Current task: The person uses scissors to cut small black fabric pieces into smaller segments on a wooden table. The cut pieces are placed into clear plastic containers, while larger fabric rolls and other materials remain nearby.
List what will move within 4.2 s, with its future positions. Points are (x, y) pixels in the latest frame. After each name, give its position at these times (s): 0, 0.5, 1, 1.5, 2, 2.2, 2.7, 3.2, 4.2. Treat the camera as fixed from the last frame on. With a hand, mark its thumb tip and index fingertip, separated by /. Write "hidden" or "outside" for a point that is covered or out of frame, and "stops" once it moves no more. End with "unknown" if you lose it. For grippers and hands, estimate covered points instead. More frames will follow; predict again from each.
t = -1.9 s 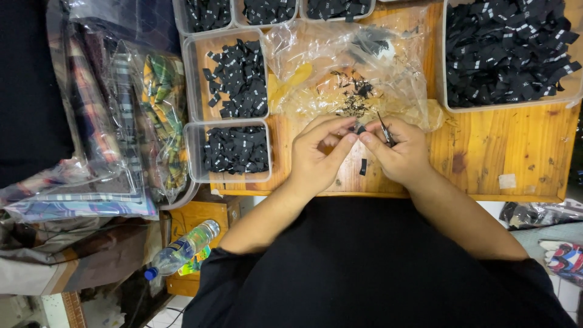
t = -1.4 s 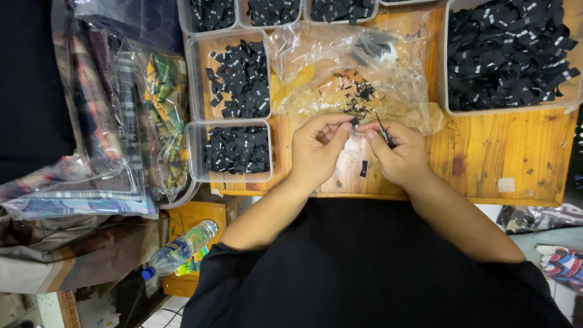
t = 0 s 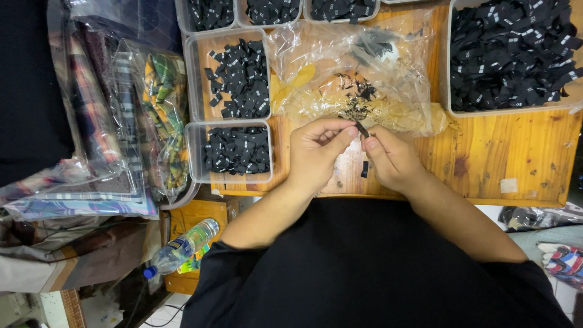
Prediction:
small black thread scissors: (363, 130) (363, 129) (361, 128) (362, 129) (362, 129) (371, 125) (390, 133) (379, 137) (361, 129)
small black fabric label: (355, 126) (355, 125) (351, 122) (352, 124) (352, 123) (346, 129) (358, 137) (358, 127) (352, 124)
left hand: (356, 128)/(354, 119) (356, 127)/(354, 119) (348, 125)/(348, 117) (352, 127)/(351, 120) (351, 127)/(351, 119) (355, 128)/(352, 117) (366, 141)/(359, 116) (359, 132)/(351, 113) (349, 125)/(342, 112)
right hand: (372, 134)/(361, 150) (371, 133)/(363, 150) (373, 132)/(362, 151) (372, 134)/(361, 149) (373, 133)/(362, 152) (378, 133)/(363, 147) (372, 134)/(367, 133) (360, 136)/(359, 137) (372, 136)/(358, 146)

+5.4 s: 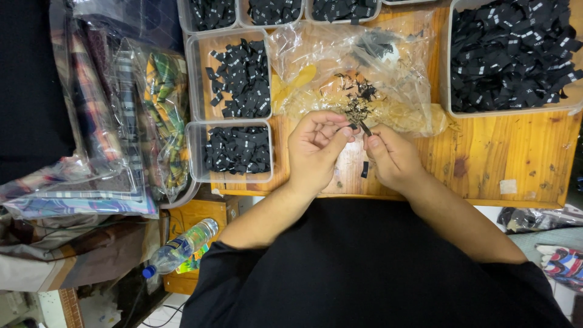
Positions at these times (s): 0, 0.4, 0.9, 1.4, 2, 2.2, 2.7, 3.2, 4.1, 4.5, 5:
small black thread scissors: (365, 128) (362, 131) (368, 130) (379, 130) (376, 131) (377, 131) (379, 132) (380, 134) (396, 134) (383, 131) (367, 134)
small black fabric label: (353, 126) (354, 129) (356, 129) (347, 120) (306, 76) (258, 66) hidden hidden hidden hidden hidden
small black fabric label: (365, 169) (365, 169) (365, 169) (365, 169) (365, 169) (365, 169) (365, 169) (365, 169) (370, 165) (349, 126) (346, 127)
left hand: (348, 129)/(341, 118) (351, 130)/(344, 118) (352, 132)/(346, 118) (341, 126)/(335, 111) (297, 84)/(286, 71) (249, 75)/(240, 64) (206, 18)/(205, 16) (225, 25)/(218, 8) (368, 170)/(366, 167) (344, 133)/(344, 121) (347, 128)/(345, 119)
right hand: (376, 132)/(365, 148) (371, 136)/(360, 148) (377, 136)/(365, 149) (381, 138)/(368, 147) (380, 139)/(366, 147) (381, 143)/(370, 145) (381, 141)/(370, 144) (383, 142)/(372, 144) (407, 138)/(381, 138) (384, 139)/(370, 141) (369, 141)/(357, 148)

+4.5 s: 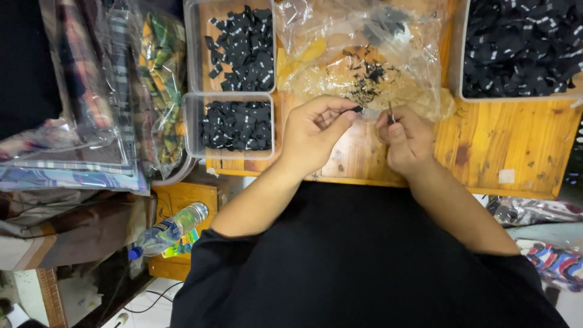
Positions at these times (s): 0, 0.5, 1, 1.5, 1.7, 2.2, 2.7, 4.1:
small black thread scissors: (392, 115) (375, 118) (371, 120) (371, 121) (371, 121) (369, 120) (376, 114) (395, 123)
small black fabric label: (357, 109) (355, 109) (363, 114) (364, 117) (365, 116) (363, 115) (361, 116) (365, 129)
left hand: (354, 114)/(354, 102) (358, 108)/(357, 99) (362, 116)/(363, 109) (367, 117)/(369, 110) (367, 118)/(368, 109) (365, 117)/(367, 112) (362, 116)/(364, 107) (371, 132)/(370, 99)
right hand: (394, 122)/(376, 126) (376, 125)/(364, 132) (375, 120)/(364, 127) (374, 123)/(363, 131) (377, 124)/(368, 136) (375, 123)/(369, 137) (383, 117)/(373, 132) (372, 124)/(372, 120)

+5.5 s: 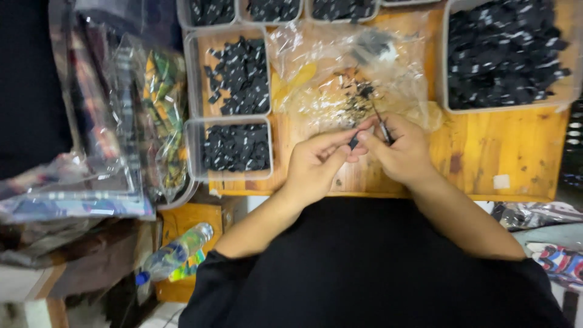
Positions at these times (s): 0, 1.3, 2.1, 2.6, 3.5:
small black thread scissors: (384, 129) outside (453, 90) (360, 145) (359, 141)
left hand: (351, 147)/(358, 128) (382, 166)/(389, 155) (373, 151)/(381, 138) (349, 134)/(348, 123) (349, 152)/(351, 135)
right hand: (363, 133)/(362, 123) outside (450, 96)/(450, 96) (345, 151)/(352, 128) (352, 143)/(360, 128)

